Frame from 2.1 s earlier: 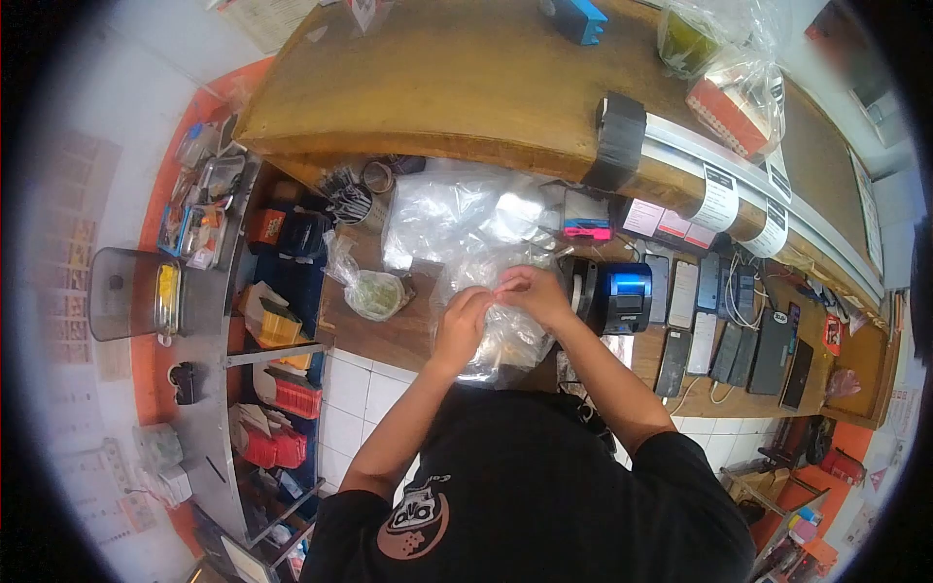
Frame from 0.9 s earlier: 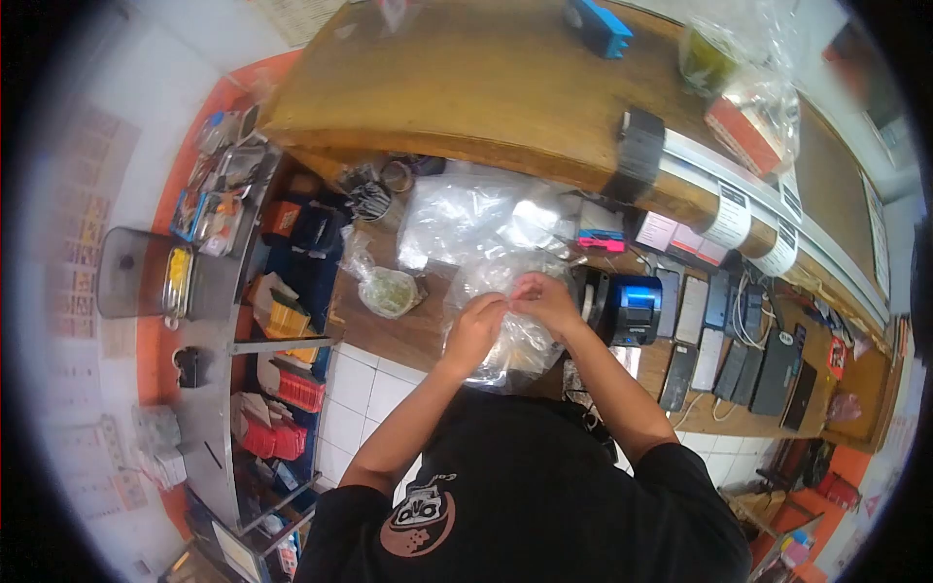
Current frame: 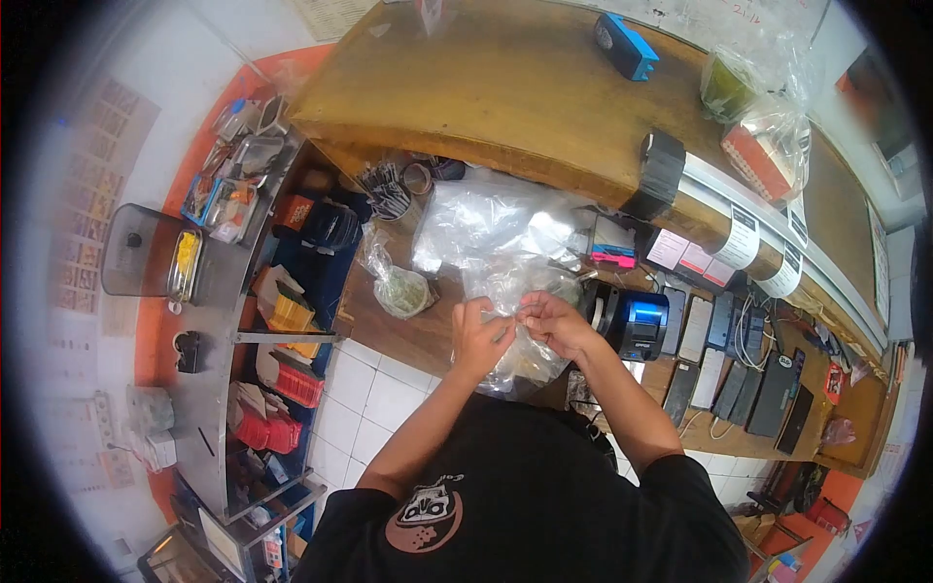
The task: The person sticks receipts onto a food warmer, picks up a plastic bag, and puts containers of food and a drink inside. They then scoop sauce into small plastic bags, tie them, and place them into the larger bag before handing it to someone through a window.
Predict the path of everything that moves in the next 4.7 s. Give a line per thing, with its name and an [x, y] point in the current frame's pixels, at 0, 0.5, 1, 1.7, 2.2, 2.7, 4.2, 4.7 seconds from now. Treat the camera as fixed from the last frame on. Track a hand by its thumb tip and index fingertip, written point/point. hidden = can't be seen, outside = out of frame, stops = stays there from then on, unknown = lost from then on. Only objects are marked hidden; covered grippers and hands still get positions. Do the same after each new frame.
large clear bag of food boxes: [518, 338] [511, 340] [501, 343] [492, 341] [480, 344] [486, 333] [558, 487] hidden
bagged cup of green drink: [401, 291] [401, 291] [401, 291] [400, 292] [396, 293] [399, 291] [394, 294] [877, 303]
left hand: [511, 327]/[510, 322] [485, 286]/[475, 274] [503, 292]/[498, 271] [370, 247]/[370, 241] [360, 248]/[371, 245] [378, 259]/[378, 234] [385, 191]/[384, 184] unknown
right hand: [525, 322]/[522, 301] [512, 284]/[521, 266] [494, 290]/[493, 258] [508, 299]/[512, 260] [457, 286]/[450, 266] [392, 271]/[401, 262] unknown

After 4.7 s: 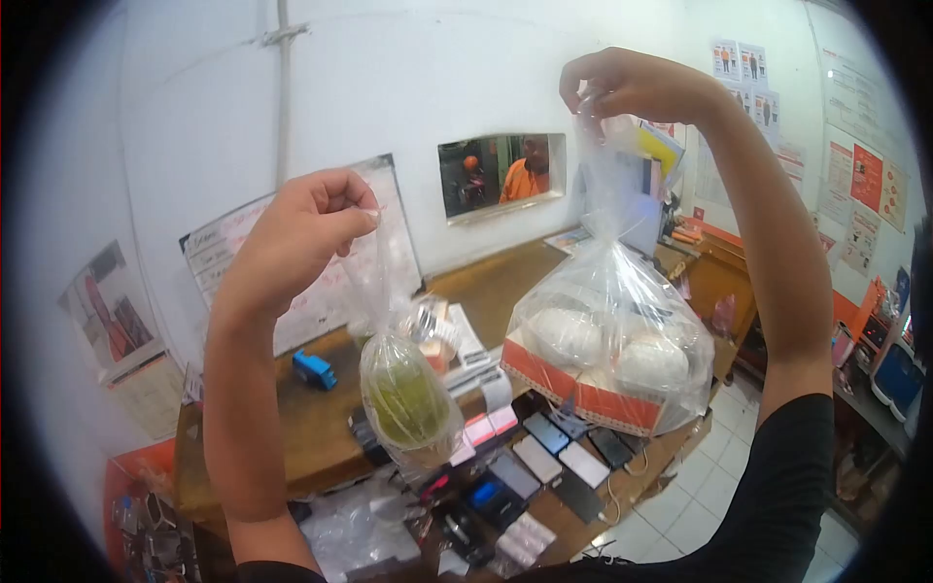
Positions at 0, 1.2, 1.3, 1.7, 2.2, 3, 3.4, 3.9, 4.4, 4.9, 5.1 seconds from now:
large clear bag of food boxes: [609, 347] [556, 244] [556, 245] [543, 243] stops
bagged cup of green drink: [405, 396] [507, 251] [505, 253] [505, 250] [508, 246] [489, 255] [489, 255] [489, 255] [489, 255] hidden hidden
white paper scrap: hidden hidden hidden hidden hidden [441, 553] [440, 561] outside outside outside outside
left hand: [372, 221]/[368, 222] [500, 173]/[500, 176] [495, 174]/[496, 176] [499, 179]/[498, 182] [513, 182]/[506, 185] outside [458, 572]/[448, 563] outside outside outside outside
right hand: [597, 116]/[582, 111] [543, 155]/[538, 153] [544, 160]/[539, 158] [560, 189]/[561, 168] [574, 290]/[568, 275] [478, 511]/[472, 512] [462, 557]/[457, 557] [486, 493]/[480, 486] [466, 456]/[456, 448] [468, 469]/[460, 465] [467, 473]/[460, 469]

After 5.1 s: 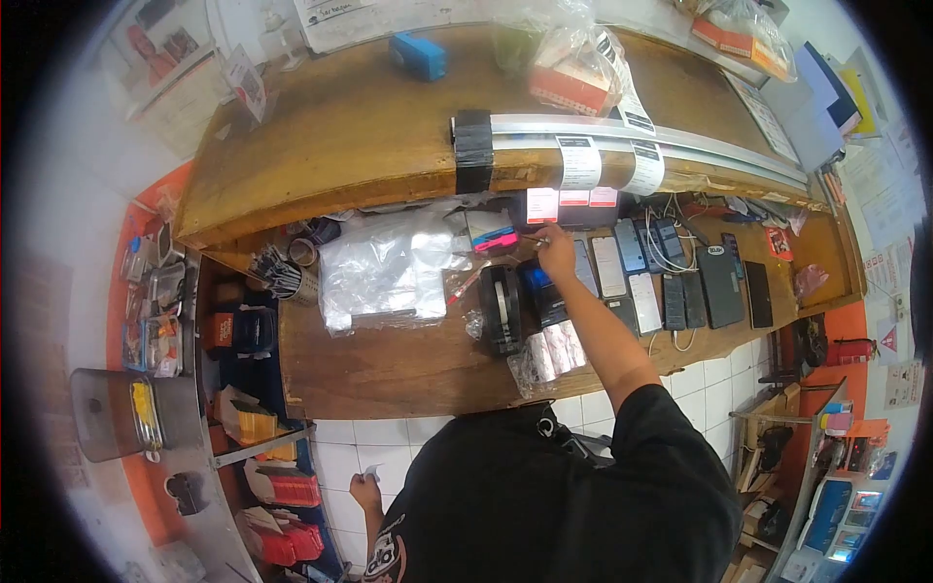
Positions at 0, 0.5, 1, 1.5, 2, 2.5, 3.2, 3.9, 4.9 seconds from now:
white paper scrap: [370, 472] [382, 484] [334, 472] [264, 404] hidden hidden hidden hidden hidden
left hand: [369, 477]/[369, 482] [379, 488]/[377, 494] [319, 464]/[322, 467] [247, 405]/[252, 399] [213, 338]/[240, 330] [327, 448]/[317, 440] [349, 549]/[353, 546] [254, 519]/[257, 516] [151, 386]/[155, 383]
right hand: [544, 244]/[539, 236] [540, 243]/[537, 237] [573, 275]/[567, 261] [649, 345]/[650, 335] [675, 393]/[679, 383] [531, 327]/[527, 320] [245, 468]/[243, 467] [160, 357]/[160, 356] [163, 354]/[165, 351]

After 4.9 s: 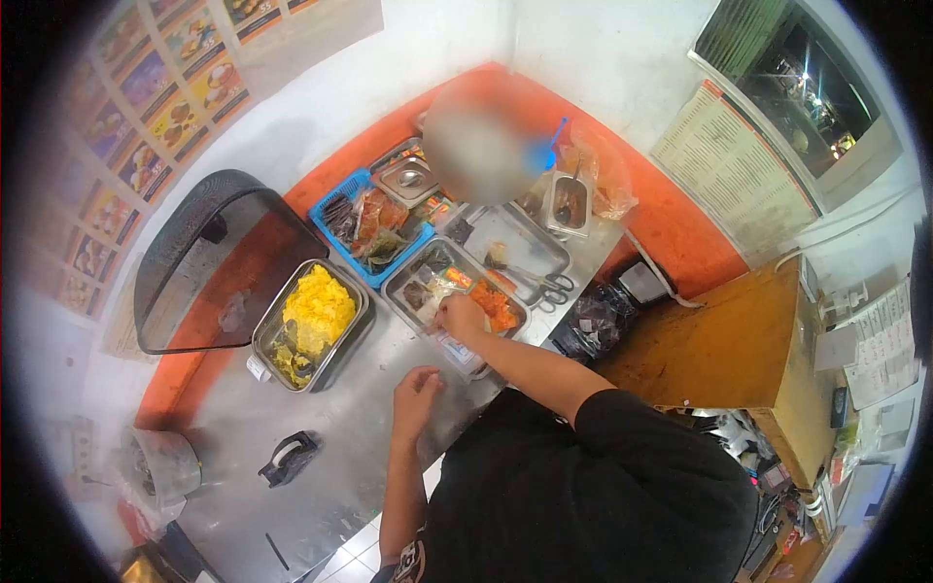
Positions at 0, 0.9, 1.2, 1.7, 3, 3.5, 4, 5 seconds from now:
labelled pack of small zip bags: [461, 351] [462, 327] [466, 315] stops
clear plastic wrapper: [434, 308] [497, 251] [510, 264] [548, 260] [545, 254] [585, 251] [637, 297] hidden
cloudy plastic wrapper: hidden [443, 288] [443, 288] [443, 288] [444, 263] [567, 247] [632, 294] hidden
left hand: [434, 376]/[438, 371] [445, 339]/[409, 333] [450, 313]/[427, 308] [439, 307]/[424, 312] [443, 278]/[423, 273] [589, 264]/[579, 245] [499, 243]/[490, 229] [409, 281]/[402, 272]
right hand: [440, 313]/[444, 309] [504, 240]/[501, 247] [515, 252]/[512, 258] [557, 249]/[554, 254] [549, 244]/[545, 248] [587, 249]/[580, 247] [655, 298]/[656, 303] [644, 280]/[642, 282]

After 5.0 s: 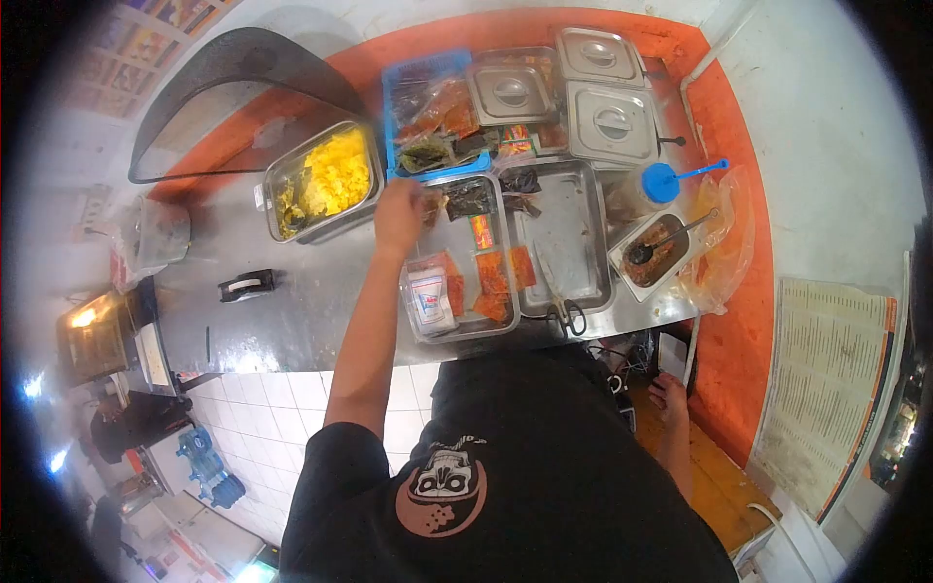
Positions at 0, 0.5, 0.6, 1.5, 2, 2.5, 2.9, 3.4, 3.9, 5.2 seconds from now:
labelled pack of small zip bags: [429, 299] [419, 303] [392, 300] [413, 319] [428, 318] [449, 319] [461, 311] [460, 310] [464, 301] [443, 261]
small clear zip bag: hidden hidden hidden hidden hidden hidden hidden hidden [483, 264] [448, 285]
left hand: [426, 207]/[424, 193] [407, 289]/[382, 271] [386, 288]/[363, 275] [420, 298]/[398, 254] [439, 311]/[436, 252] [461, 316]/[458, 275] [459, 319]/[457, 287] [458, 316]/[454, 289] [457, 310]/[453, 287] [447, 287]/[444, 285]
right hand: [664, 375]/[661, 372] [514, 289]/[528, 279] [501, 273]/[519, 263] [444, 275]/[440, 256] [463, 283]/[457, 275] [483, 298]/[474, 293] [486, 298]/[482, 285] [485, 293]/[481, 285] [498, 266]/[495, 259] [456, 293]/[460, 282]

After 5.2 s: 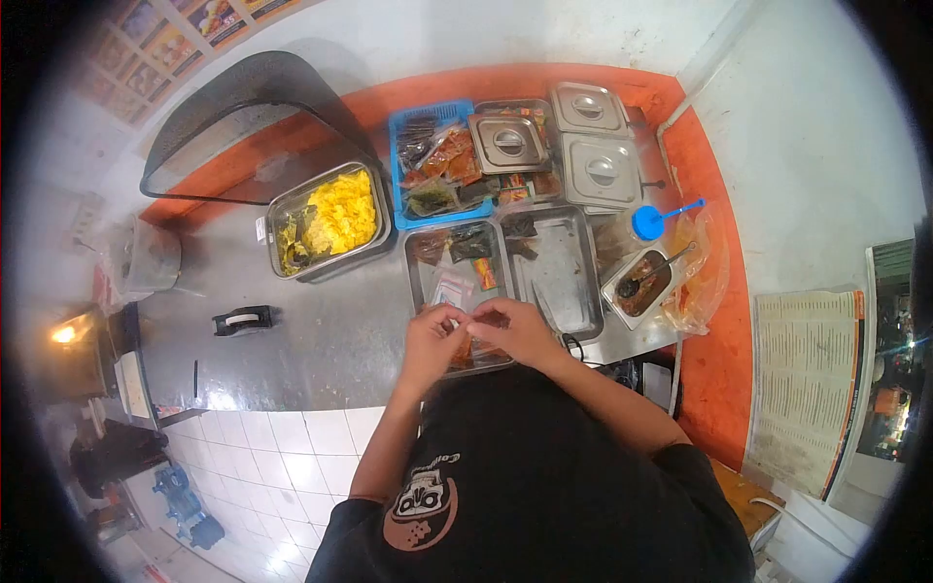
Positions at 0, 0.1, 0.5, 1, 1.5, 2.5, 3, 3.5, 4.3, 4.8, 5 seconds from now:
small clear zip bag: [466, 321] [473, 323] [500, 330] [532, 330] [622, 331] [600, 301] [608, 303] [612, 302] [650, 288] [660, 284] [658, 284]
black sauce ladle: [650, 273] [650, 273] [650, 273] [650, 273] [650, 273] [659, 288] [671, 309] [652, 304] [701, 299] [707, 311] [706, 314]
left hand: [465, 323]/[462, 320] [476, 327]/[472, 326] [498, 349]/[492, 346] [526, 346]/[516, 346] [609, 348]/[631, 319] [606, 319]/[604, 270] [606, 324]/[608, 275] [610, 321]/[613, 274] [651, 303]/[654, 260] [659, 298]/[662, 257] [660, 295]/[659, 255]
right hand: [476, 327]/[477, 317] [479, 326]/[480, 321] [500, 342]/[506, 339] [527, 333]/[544, 324] [612, 321]/[627, 322] [671, 287]/[666, 285] [673, 309]/[668, 304] [667, 306]/[657, 303] [731, 314]/[722, 307] [725, 325]/[718, 316] [719, 332]/[716, 324]

